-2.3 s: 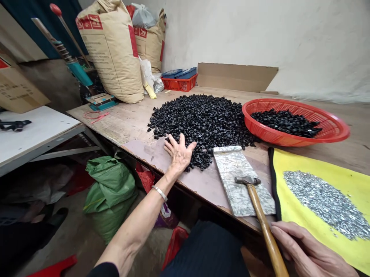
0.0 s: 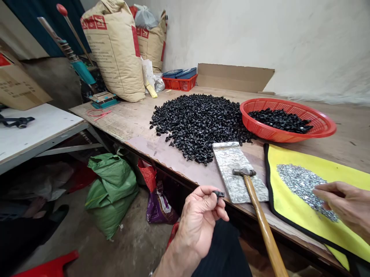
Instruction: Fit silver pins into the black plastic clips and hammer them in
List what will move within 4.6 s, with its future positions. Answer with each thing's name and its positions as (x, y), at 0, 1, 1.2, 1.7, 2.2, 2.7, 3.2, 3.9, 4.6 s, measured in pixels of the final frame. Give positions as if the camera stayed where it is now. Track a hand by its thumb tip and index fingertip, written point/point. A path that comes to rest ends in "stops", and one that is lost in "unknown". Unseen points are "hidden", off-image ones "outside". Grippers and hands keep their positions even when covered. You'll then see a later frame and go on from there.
small black plastic clip: (219, 194) (226, 211) (236, 213) (240, 218) (238, 223) (241, 233) (253, 253) (247, 244) (251, 245)
left hand: (219, 194)/(217, 193) (225, 207)/(221, 207) (235, 211)/(230, 209) (244, 222)/(235, 214) (244, 227)/(234, 219) (244, 232)/(239, 230) (258, 257)/(247, 244) (250, 243)/(247, 238) (259, 253)/(250, 240)

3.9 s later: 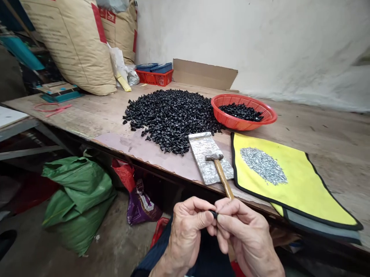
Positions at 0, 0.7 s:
left hand: (217, 213)/(215, 211) (223, 219)/(217, 212)

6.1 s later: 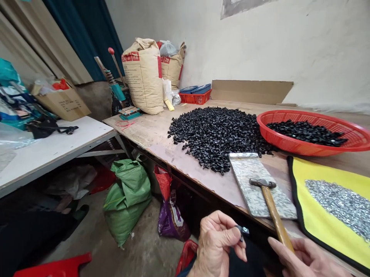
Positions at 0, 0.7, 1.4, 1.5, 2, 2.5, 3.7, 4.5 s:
small black plastic clip: (242, 230) (243, 225) (254, 208) (253, 208) (251, 207) (250, 208) (260, 221) (271, 230)
wooden-handled hammer: (276, 218) (287, 234) (312, 243) (310, 244) (294, 232) (275, 203) stops
left hand: (242, 228)/(236, 230) (246, 226)/(239, 224) (256, 208)/(249, 206) (256, 207)/(250, 206) (252, 205)/(246, 205) (251, 207)/(244, 207) (263, 221)/(256, 220) (274, 228)/(268, 231)

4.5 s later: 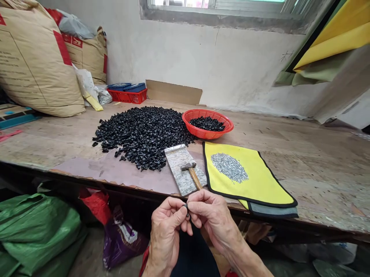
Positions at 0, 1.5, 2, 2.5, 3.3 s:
small black plastic clip: (187, 208) (189, 212) (193, 220) (194, 226) (197, 204)
left hand: (188, 206)/(186, 210) (191, 212)/(186, 211) (194, 220)/(190, 215) (197, 229)/(192, 227) (198, 203)/(195, 206)
right hand: (188, 206)/(191, 207) (191, 212)/(196, 213) (196, 218)/(202, 221) (196, 224)/(202, 228) (201, 203)/(201, 203)

